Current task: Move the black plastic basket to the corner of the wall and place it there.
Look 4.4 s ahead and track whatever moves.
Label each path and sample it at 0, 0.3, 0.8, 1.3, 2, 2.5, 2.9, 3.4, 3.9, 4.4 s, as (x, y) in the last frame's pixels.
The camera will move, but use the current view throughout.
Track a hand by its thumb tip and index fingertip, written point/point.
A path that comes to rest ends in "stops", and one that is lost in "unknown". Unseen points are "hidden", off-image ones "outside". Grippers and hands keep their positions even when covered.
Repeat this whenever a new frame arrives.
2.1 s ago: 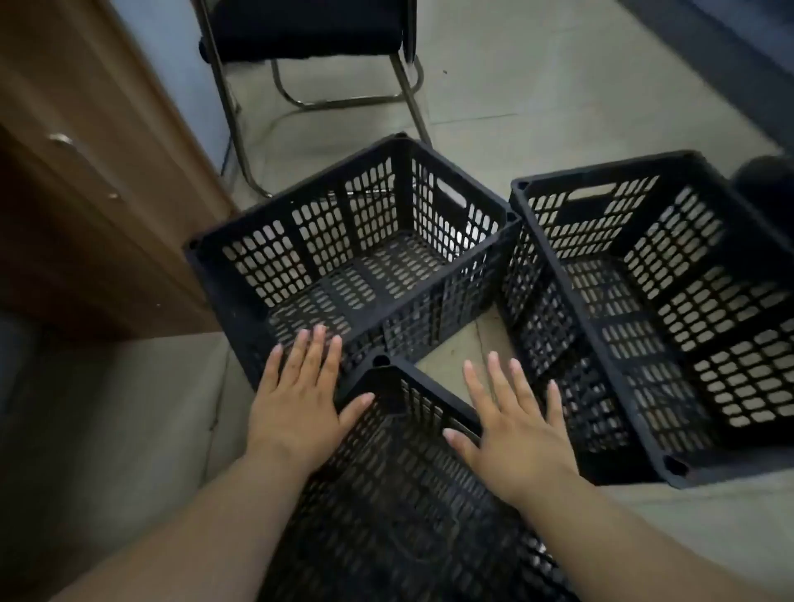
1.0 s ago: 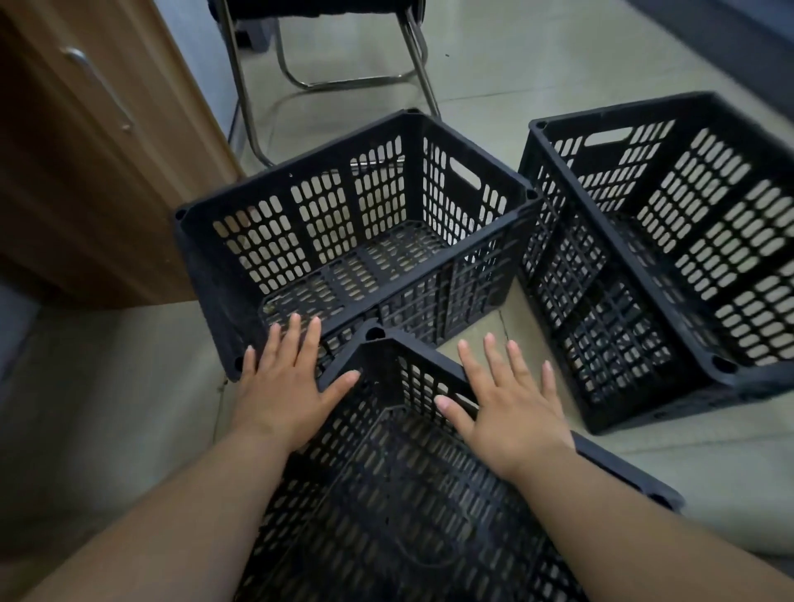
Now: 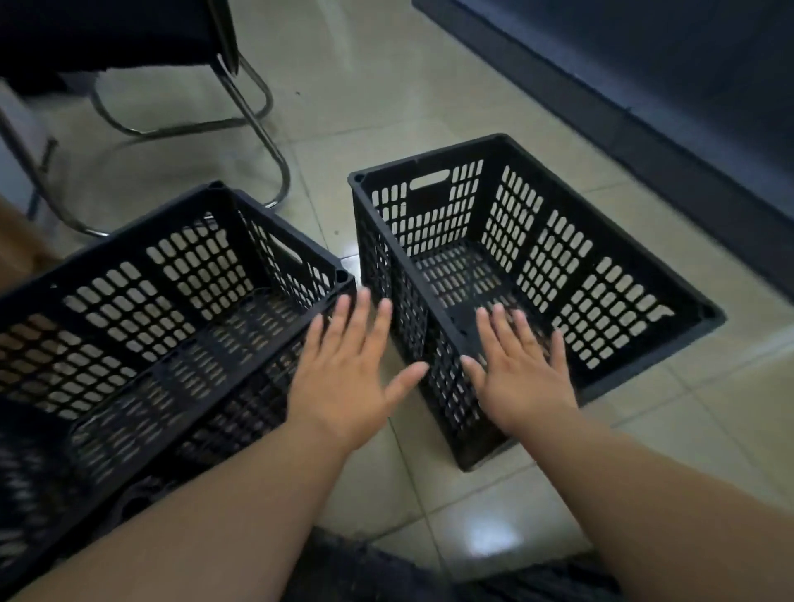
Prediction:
black plastic basket: (546, 583) (546, 583) (546, 583) (546, 583) (546, 583) outside (684, 594) (675, 565) (678, 569) (682, 584)
black plastic basket: (509, 285) (507, 286) (475, 289) (447, 300) stops
left hand: (421, 359)/(383, 287) (472, 319)/(452, 274) (450, 353)/(435, 299) (454, 382)/(422, 322) outside outside outside outside outside outside
right hand: (468, 347)/(485, 299) (454, 357)/(460, 312) (458, 395)/(464, 331) (529, 436)/(561, 366) outside outside outside outside outside outside

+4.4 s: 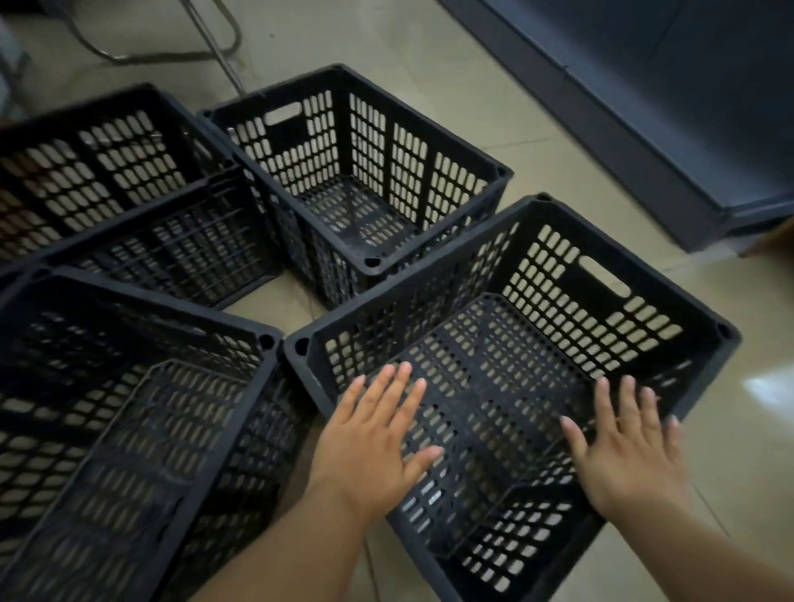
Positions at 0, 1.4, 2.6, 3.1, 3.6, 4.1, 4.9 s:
black plastic basket: (130, 441) (66, 550) outside hidden hidden hidden hidden
left hand: (446, 444)/(428, 366) outside unknown
right hand: (568, 411)/(606, 374) (259, 365)/(217, 298) outside unknown

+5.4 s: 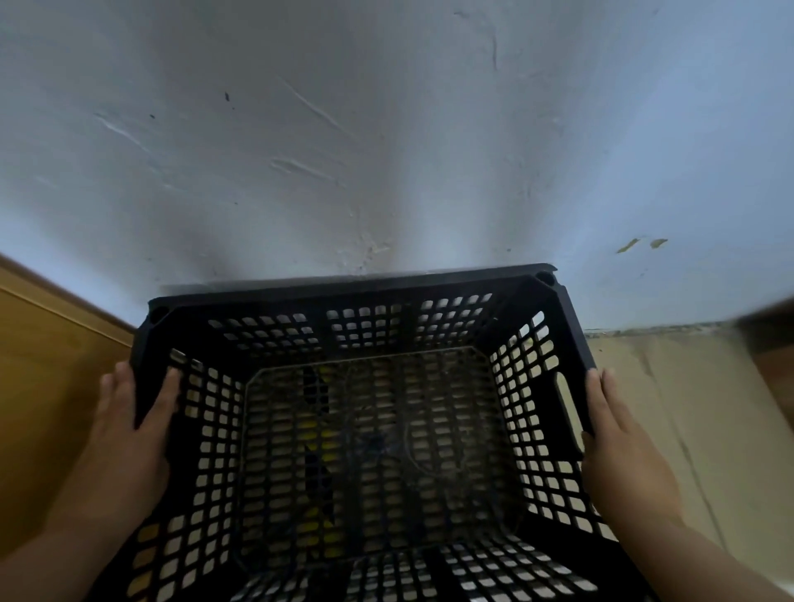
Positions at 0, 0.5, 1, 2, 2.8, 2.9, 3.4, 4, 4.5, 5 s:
black plastic basket: (366, 441) (400, 440) (407, 438) (344, 394) stops
left hand: (159, 464)/(161, 363) (231, 424)/(193, 353) (238, 407)/(188, 366) (266, 401)/(217, 321) unknown
right hand: (588, 437)/(595, 364) (585, 392)/(615, 348) (588, 392)/(623, 347) (608, 375)/(652, 321) unknown

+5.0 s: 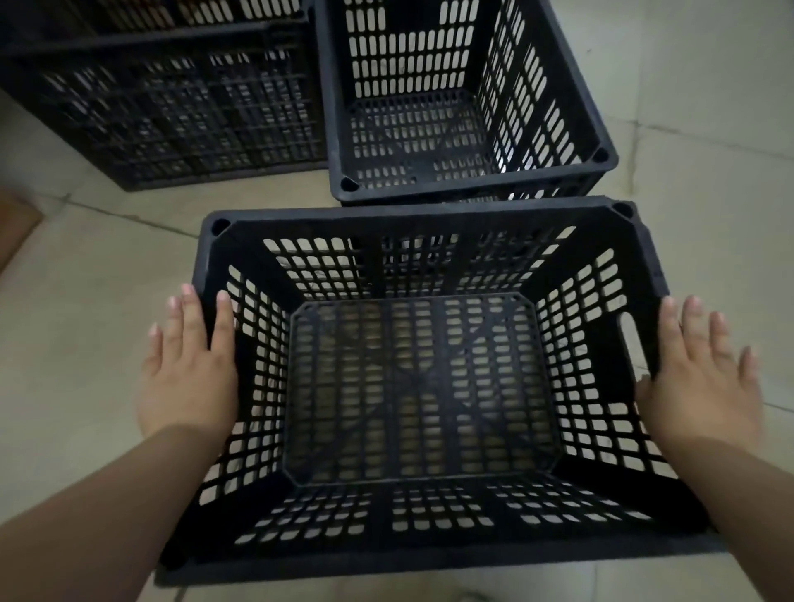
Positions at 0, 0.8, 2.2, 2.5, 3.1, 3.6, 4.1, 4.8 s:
black plastic basket: (422, 385) (123, 515) hidden hidden hidden outside outside outside
left hand: (214, 358)/(208, 286) outside unknown
right hand: (648, 376)/(674, 293) (412, 410)/(404, 304) unknown

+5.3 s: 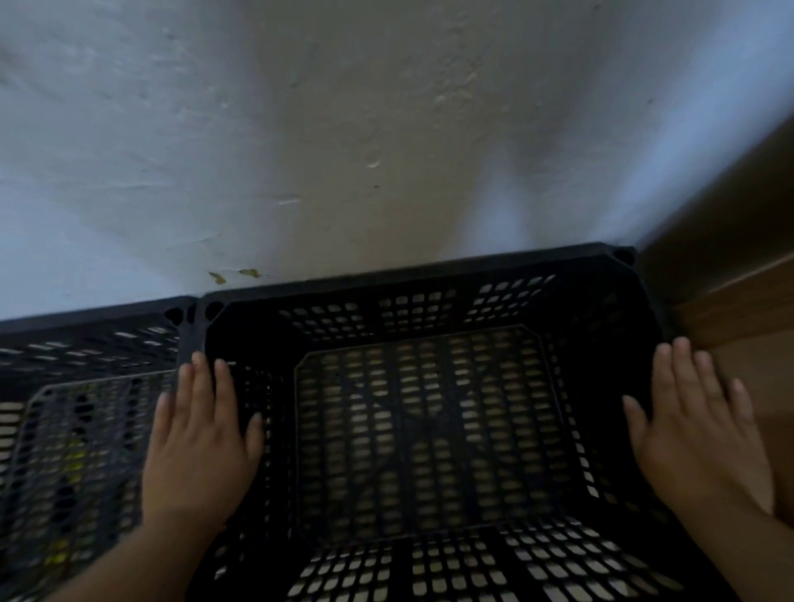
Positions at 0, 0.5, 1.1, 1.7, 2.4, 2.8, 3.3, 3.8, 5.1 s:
black plastic basket: (428, 428) (492, 489) stops
left hand: (252, 413)/(210, 372) (275, 395)/(224, 334) unknown
right hand: (632, 397)/(669, 356) (635, 395)/(683, 336) unknown

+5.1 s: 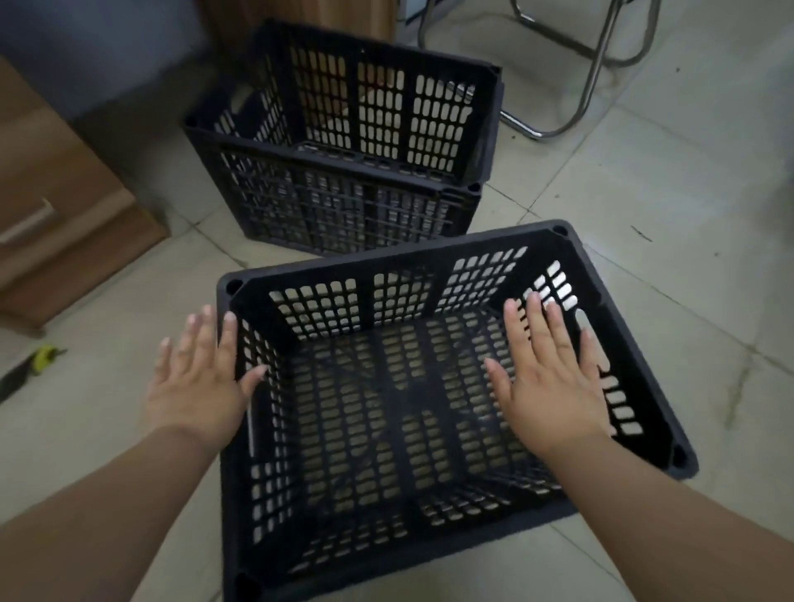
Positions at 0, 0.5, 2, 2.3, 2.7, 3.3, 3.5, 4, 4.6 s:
black plastic basket: (422, 403) (415, 403) outside hidden hidden hidden hidden hidden hidden
left hand: (258, 354)/(223, 305) (258, 380)/(221, 333) unknown
right hand: (496, 349)/(520, 294) (578, 332)/(599, 284) outside unknown

